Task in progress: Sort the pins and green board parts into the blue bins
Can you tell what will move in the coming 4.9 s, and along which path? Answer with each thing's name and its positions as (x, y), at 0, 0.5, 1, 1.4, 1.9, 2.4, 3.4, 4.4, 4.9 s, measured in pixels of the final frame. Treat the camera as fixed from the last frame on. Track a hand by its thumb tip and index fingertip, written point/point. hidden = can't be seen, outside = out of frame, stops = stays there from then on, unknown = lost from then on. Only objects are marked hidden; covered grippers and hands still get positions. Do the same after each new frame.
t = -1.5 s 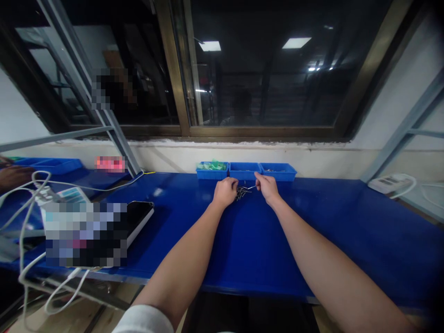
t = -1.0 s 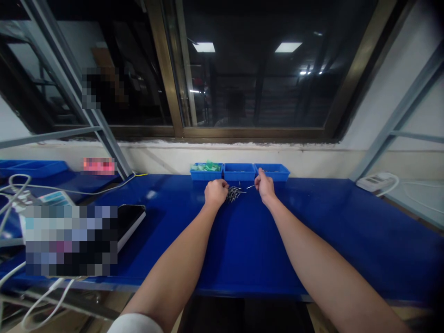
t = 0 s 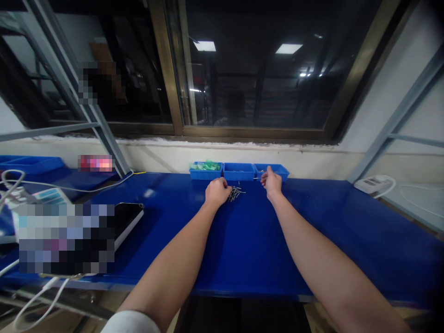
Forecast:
thin metal pin: hidden hidden hidden (248, 186) (237, 185) (239, 184) hidden hidden hidden
left hand: (228, 188)/(227, 187) (240, 193)/(232, 182) (242, 196)/(237, 187) (242, 196)/(237, 188) (237, 187)/(237, 181) (232, 184)/(234, 186) (233, 186)/(228, 171) (240, 196)/(238, 189) (237, 187)/(239, 190)
right hand: (270, 165)/(263, 176) (238, 185)/(237, 179) (242, 183)/(244, 190) (251, 187)/(252, 188) (241, 186)/(239, 188) (244, 182)/(243, 184) (262, 171)/(264, 165) (242, 189)/(240, 192) (242, 183)/(243, 192)

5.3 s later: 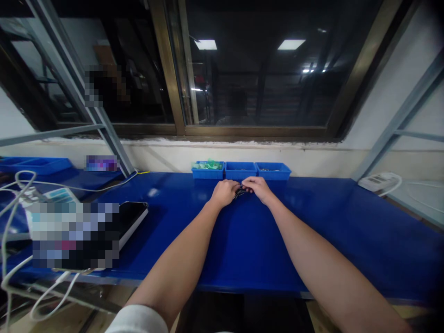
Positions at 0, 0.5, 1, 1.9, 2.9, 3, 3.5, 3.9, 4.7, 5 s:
left hand: (239, 186)/(241, 190) (227, 179)/(229, 175) (245, 198)/(235, 183) (234, 183)/(236, 186) (244, 194)/(236, 182) (245, 197)/(237, 184) (243, 195)/(241, 188) (240, 187)/(241, 187) stops
right hand: (243, 182)/(243, 186) (264, 167)/(261, 166) (247, 186)/(244, 181) (243, 181)/(244, 181) (249, 181)/(249, 178) (244, 191)/(243, 188) (244, 191)/(243, 191) (243, 182)/(243, 189) (241, 178)/(242, 179) (246, 176)/(245, 185)

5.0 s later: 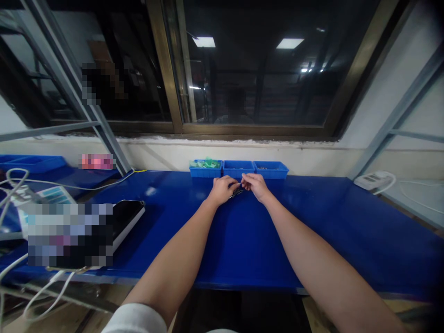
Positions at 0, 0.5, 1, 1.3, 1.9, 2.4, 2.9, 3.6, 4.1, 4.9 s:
left hand: (238, 185)/(239, 184) (224, 180)/(226, 175) (241, 194)/(231, 183) (241, 193)/(235, 184) (236, 182)/(237, 184) (235, 180)/(233, 176) (239, 188)/(231, 178) (240, 192)/(237, 185) (240, 192)/(237, 184) (236, 182)/(236, 183)
right hand: (243, 174)/(242, 183) (250, 167)/(247, 164) (241, 189)/(239, 187) (241, 188)/(239, 188) (242, 181)/(240, 181) (248, 176)/(247, 181) (251, 177)/(252, 171) (239, 188)/(240, 190) (240, 185)/(241, 189) (241, 182)/(240, 184)

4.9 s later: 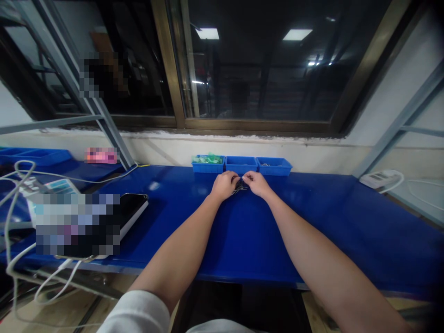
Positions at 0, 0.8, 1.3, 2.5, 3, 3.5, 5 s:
left hand: (238, 178)/(239, 178) (238, 176)/(238, 174) (229, 177)/(228, 175) (243, 189)/(241, 182) (244, 188)/(239, 180) (243, 188)/(240, 181) (223, 169)/(225, 170)

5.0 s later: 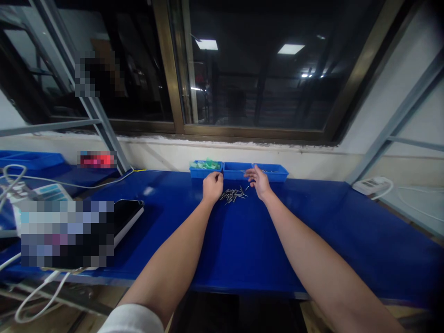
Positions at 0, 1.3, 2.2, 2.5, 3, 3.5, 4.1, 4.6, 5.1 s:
thin metal pin: hidden hidden hidden hidden hidden hidden (240, 183) (238, 183) (252, 179)
left hand: (221, 175)/(223, 176) (238, 188)/(238, 189) (228, 183)/(230, 186) (230, 184)/(230, 186) (243, 198)/(234, 185) (246, 197)/(236, 185) (239, 185)/(240, 187) (236, 183)/(237, 184) (232, 180)/(230, 175)
right hand: (255, 166)/(246, 174) (241, 186)/(240, 187) (254, 168)/(246, 182) (264, 165)/(250, 167) (241, 186)/(242, 188) (242, 189)/(241, 190) (240, 180)/(241, 189) (246, 177)/(241, 182) (266, 167)/(256, 175)

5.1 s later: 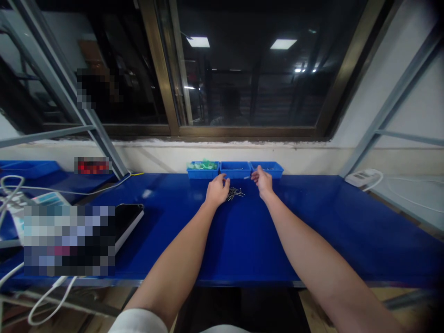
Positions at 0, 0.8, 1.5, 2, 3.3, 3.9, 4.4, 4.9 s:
thin metal pin: hidden hidden hidden (236, 181) (243, 190) (243, 192) hidden hidden
left hand: (229, 179)/(227, 174) (242, 195)/(234, 185) (241, 195)/(234, 185) (240, 188)/(236, 184) (233, 185)/(234, 185) (240, 197)/(231, 182) (242, 197)/(234, 185) (235, 186)/(236, 188)
right hand: (261, 166)/(252, 173) (238, 189)/(238, 190) (240, 189)/(238, 186) (238, 182)/(238, 179) (241, 180)/(243, 187) (242, 188)/(244, 189) (242, 191)/(241, 189) (237, 185)/(237, 186)

